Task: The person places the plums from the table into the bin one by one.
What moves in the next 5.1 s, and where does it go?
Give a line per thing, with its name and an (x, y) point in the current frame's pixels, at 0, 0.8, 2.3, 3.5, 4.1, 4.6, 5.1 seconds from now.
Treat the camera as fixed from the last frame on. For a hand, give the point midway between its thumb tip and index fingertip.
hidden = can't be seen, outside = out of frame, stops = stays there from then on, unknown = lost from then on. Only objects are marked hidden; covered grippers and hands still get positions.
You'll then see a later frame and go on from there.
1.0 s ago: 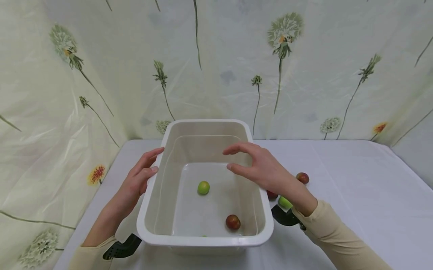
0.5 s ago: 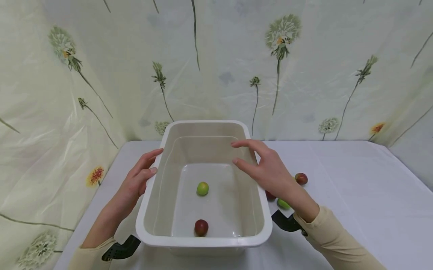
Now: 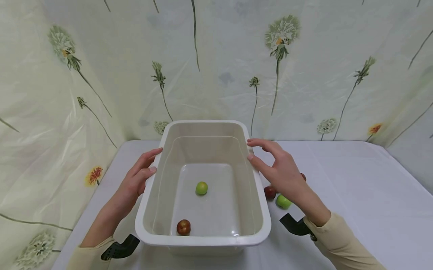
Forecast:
red plum with a yellow-green patch: (302, 178) hidden (299, 178) (299, 175) (290, 174) (283, 173) (280, 169)
right hand: (256, 150) (284, 155) (303, 174) (303, 172) (295, 171) (288, 170) (284, 167)

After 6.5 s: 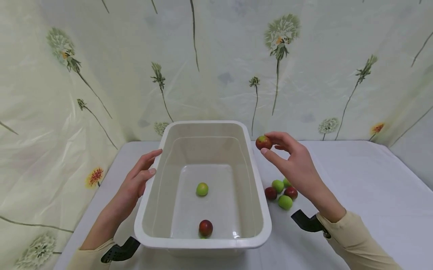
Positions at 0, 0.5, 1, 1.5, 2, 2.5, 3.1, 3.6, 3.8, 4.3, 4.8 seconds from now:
red plum with a yellow-green patch: (264, 143) (251, 141) (233, 146) (222, 160) (222, 214) stops
right hand: (270, 143) (257, 142) (241, 147) (228, 161) (230, 159) (232, 157) (248, 151) (270, 155) (277, 158) (290, 168) (298, 174)

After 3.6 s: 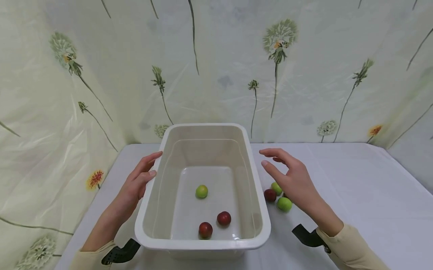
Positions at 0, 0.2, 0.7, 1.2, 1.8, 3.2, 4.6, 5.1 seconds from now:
dark red plum: (289, 195) (289, 195) (289, 195) (289, 195) (289, 195) (290, 195) (282, 181) (278, 172)
right hand: (269, 157) (276, 159) (289, 170) (297, 176) (302, 176) (293, 191) (286, 177) (282, 168)

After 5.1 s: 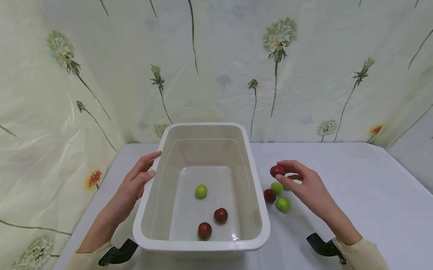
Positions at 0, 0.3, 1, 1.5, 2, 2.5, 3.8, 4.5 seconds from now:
dark red plum: (277, 172) (277, 161) (258, 144) (232, 146) (221, 162) (195, 180) stops
right hand: (282, 168) (282, 160) (266, 144) (242, 147) (230, 164) (230, 160) (265, 153) (289, 168)

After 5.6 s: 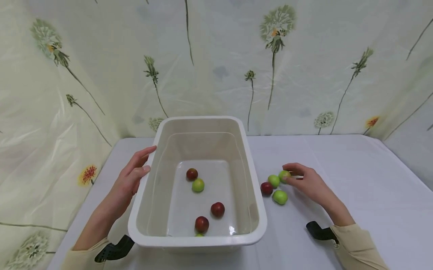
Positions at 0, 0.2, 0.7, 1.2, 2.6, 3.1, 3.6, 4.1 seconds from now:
green plum: (285, 176) (285, 176) (286, 175) (282, 169) (275, 160) (271, 154) (266, 147) (256, 140)
right hand: (289, 171) (288, 173) (290, 172) (287, 167) (282, 159) (277, 153) (272, 146) (263, 140)

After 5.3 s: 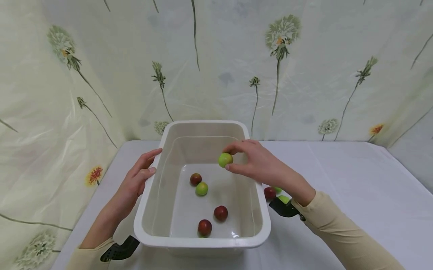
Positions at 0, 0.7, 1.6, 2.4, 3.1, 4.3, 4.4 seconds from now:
green plum: (225, 160) (225, 194) stops
right hand: (233, 161) (233, 160) (247, 150) (273, 159) (285, 182) (287, 198) (287, 198)

